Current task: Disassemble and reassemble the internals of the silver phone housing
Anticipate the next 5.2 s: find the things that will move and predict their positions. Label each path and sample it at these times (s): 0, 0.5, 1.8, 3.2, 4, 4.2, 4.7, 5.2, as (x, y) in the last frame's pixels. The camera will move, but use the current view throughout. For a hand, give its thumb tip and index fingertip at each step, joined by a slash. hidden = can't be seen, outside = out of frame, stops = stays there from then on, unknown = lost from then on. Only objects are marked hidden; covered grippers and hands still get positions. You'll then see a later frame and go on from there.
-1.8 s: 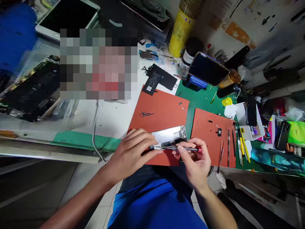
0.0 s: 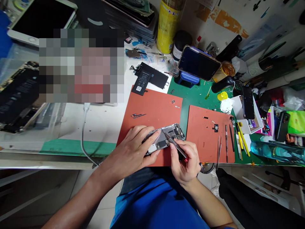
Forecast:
silver screwdriver with red cap: (177, 146) (171, 147) (170, 147) (163, 121) (167, 138) stops
left hand: (154, 147)/(162, 133) (156, 146)/(161, 133) (156, 147)/(160, 133) (158, 153)/(158, 136) (141, 136)/(142, 138) (141, 136)/(143, 139) (143, 138)/(145, 139) (143, 137)/(146, 140)
right hand: (172, 146)/(178, 145) (167, 147)/(169, 147) (169, 149)/(170, 145) (164, 121)/(167, 118) (170, 136)/(175, 133) (170, 136)/(175, 133) (170, 140)/(175, 135) (170, 140)/(176, 134)

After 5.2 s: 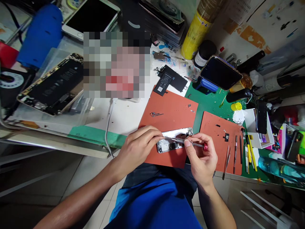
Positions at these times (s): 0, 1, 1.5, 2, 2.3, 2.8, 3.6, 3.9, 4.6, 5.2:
silver screwdriver with red cap: (185, 141) (185, 145) (184, 144) (192, 152) (187, 153) (186, 152) (183, 151) stops
left hand: (160, 135)/(162, 139) (161, 136)/(163, 139) (165, 141)/(163, 139) (167, 151)/(170, 140) (169, 150)/(170, 140) (169, 150)/(171, 140) (171, 151)/(169, 141) (170, 151)/(169, 140) (171, 149)/(170, 141) (169, 148)/(172, 139)
right hand: (186, 142)/(192, 137) (184, 149)/(188, 141) (187, 144)/(192, 139) (190, 155)/(199, 153) (182, 153)/(188, 152) (181, 153)/(188, 151) (178, 151)/(183, 151) (179, 152)/(184, 150) (179, 152)/(185, 148) (179, 148)/(182, 149)

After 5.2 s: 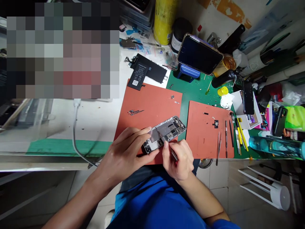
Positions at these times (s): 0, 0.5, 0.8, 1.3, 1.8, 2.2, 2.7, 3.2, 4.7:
silver screwdriver with red cap: (169, 148) (170, 150) (171, 149) (177, 143) (176, 141) (175, 142) (174, 141) (174, 142) (171, 148)
right hand: (165, 145)/(166, 146) (165, 143)/(166, 145) (166, 142)/(166, 145) (174, 142)/(177, 143) (172, 141)/(176, 142) (171, 143)/(174, 143) (170, 143)/(172, 143) (170, 140)/(173, 142) (164, 144)/(167, 147)

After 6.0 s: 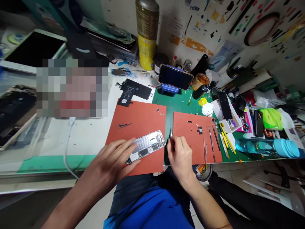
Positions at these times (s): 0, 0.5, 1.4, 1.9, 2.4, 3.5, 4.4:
silver phone housing: (145, 146) (143, 149) (141, 151) (140, 146) (140, 146) (140, 146) (141, 150)
small black flex cable: (124, 125) (124, 125) (128, 128) (133, 157) (144, 154) (151, 146) (148, 140)
left hand: (137, 159)/(140, 145) (134, 161)/(137, 150) (135, 164)/(134, 151) (134, 161)/(135, 154) (146, 155)/(149, 152) (144, 153)/(152, 148) (135, 145)/(139, 142)
right hand: (172, 140)/(170, 141) (157, 134)/(154, 133) (136, 123)/(134, 127) (152, 156)/(138, 155) (143, 159)/(145, 158) (158, 148)/(151, 144) (158, 139)/(152, 138)

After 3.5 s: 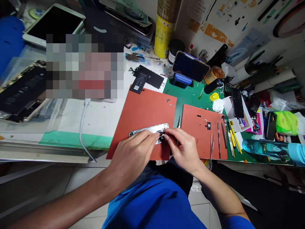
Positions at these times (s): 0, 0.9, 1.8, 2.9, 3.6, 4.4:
small black flex cable: (161, 134) (158, 128) (157, 126) (159, 126) (163, 125) (164, 125)
left hand: (154, 139)/(160, 136) (144, 132)/(148, 129) (143, 130)/(149, 129) (150, 128)/(151, 130) (153, 127)/(155, 128) (156, 126)/(157, 129)
right hand: (167, 136)/(161, 132) (167, 128)/(161, 127) (165, 127)/(159, 125) (166, 127)/(161, 124) (171, 125)/(168, 123) (168, 126)/(165, 126)

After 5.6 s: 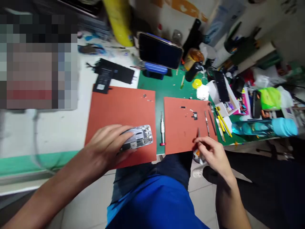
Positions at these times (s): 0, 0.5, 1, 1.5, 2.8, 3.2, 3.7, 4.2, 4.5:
silver phone housing: (135, 139) (130, 144) (130, 144) (131, 144) (133, 144) stops
metal tweezers: (198, 139) (189, 133) (164, 135) (162, 134) (160, 144) (159, 143) stops
right hand: (198, 143)/(194, 143) (189, 132)/(183, 130) (156, 136)/(152, 134) (154, 135)/(150, 133) (151, 140)/(146, 138) (152, 138)/(145, 137) (152, 138)/(145, 136) stops

